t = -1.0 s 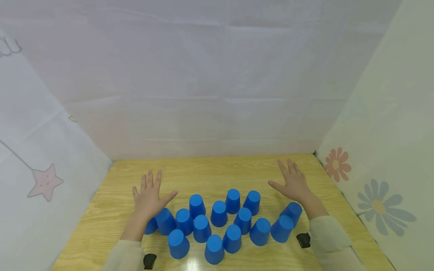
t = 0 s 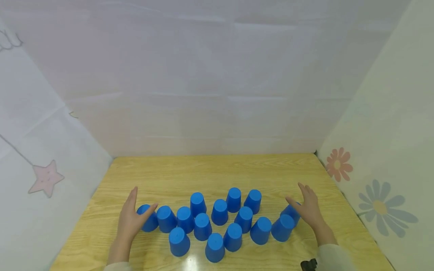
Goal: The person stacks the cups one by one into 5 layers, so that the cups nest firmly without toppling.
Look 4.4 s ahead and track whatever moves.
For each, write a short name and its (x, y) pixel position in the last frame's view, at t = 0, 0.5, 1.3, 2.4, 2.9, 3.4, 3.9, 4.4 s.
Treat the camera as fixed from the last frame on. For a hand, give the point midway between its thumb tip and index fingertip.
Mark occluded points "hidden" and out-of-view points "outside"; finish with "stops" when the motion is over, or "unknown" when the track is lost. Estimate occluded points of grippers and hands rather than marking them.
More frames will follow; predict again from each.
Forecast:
blue plastic cup: (147, 218) (147, 218) (147, 217) (149, 216) (148, 207) (153, 186) (169, 168) (186, 159)
left hand: (140, 195) (139, 204) (138, 209) (140, 211) (138, 202) (143, 181) (160, 163) (177, 153)
right hand: (288, 191) (289, 200) (288, 208) stops

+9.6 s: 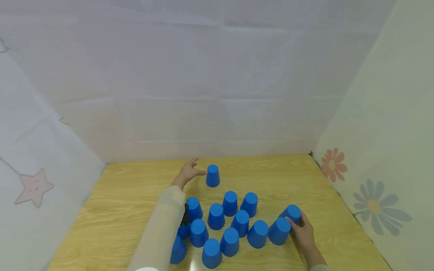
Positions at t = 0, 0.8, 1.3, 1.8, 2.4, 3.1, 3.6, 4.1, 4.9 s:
blue plastic cup: (291, 215) (291, 213) (290, 206) (285, 191) (274, 175) (259, 169) (254, 166) (245, 168) (235, 172)
left hand: (197, 165) (179, 164) (165, 175) (157, 193) (154, 209) (157, 218) unknown
right hand: (286, 211) (286, 210) (286, 200) (281, 186) (269, 171) (253, 164) (248, 161) (240, 163) (230, 169)

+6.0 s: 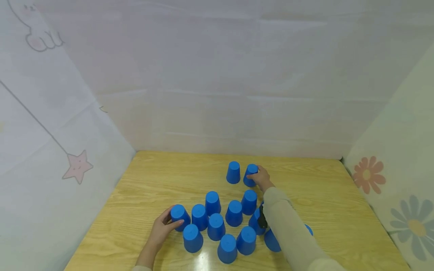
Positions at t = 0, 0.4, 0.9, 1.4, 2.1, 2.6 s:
blue plastic cup: (180, 218) (180, 218) (180, 218) (179, 218) (180, 213) (179, 195)
left hand: (174, 212) (174, 213) (174, 213) (174, 213) (174, 207) (173, 190)
right hand: (247, 171) (247, 172) (246, 170) (245, 170) (248, 161) (258, 157)

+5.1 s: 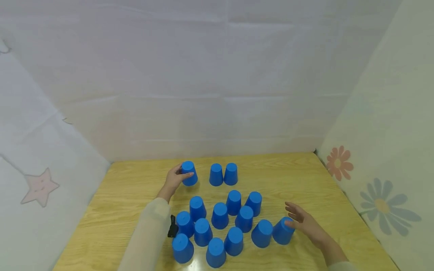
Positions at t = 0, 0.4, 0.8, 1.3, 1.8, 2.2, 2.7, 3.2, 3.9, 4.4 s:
blue plastic cup: (189, 173) (192, 175) (194, 177) (197, 178) (199, 178) stops
blue plastic cup: (284, 230) (284, 230) (283, 231) (283, 231) (283, 231) (283, 231) (281, 230) (280, 229) (283, 226) (287, 209)
left hand: (184, 168) (187, 170) (189, 172) (193, 174) (194, 173) (196, 172) (197, 171) (195, 170) (187, 161) (184, 162)
right hand: (280, 212) (279, 220) (277, 223) (277, 226) (277, 226) (278, 227) (275, 226) (273, 225) (279, 220) (282, 204)

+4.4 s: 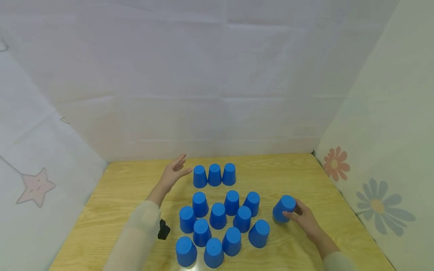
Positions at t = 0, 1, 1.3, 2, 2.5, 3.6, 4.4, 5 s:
blue plastic cup: (284, 209) (273, 184) (267, 178) (261, 175) (256, 174) (251, 175) (246, 175) (245, 175)
left hand: (182, 162) (177, 193) (178, 202) (180, 215) stops
right hand: (280, 204) (268, 180) (262, 175) (257, 170) (252, 171) (247, 172) (242, 172) unknown

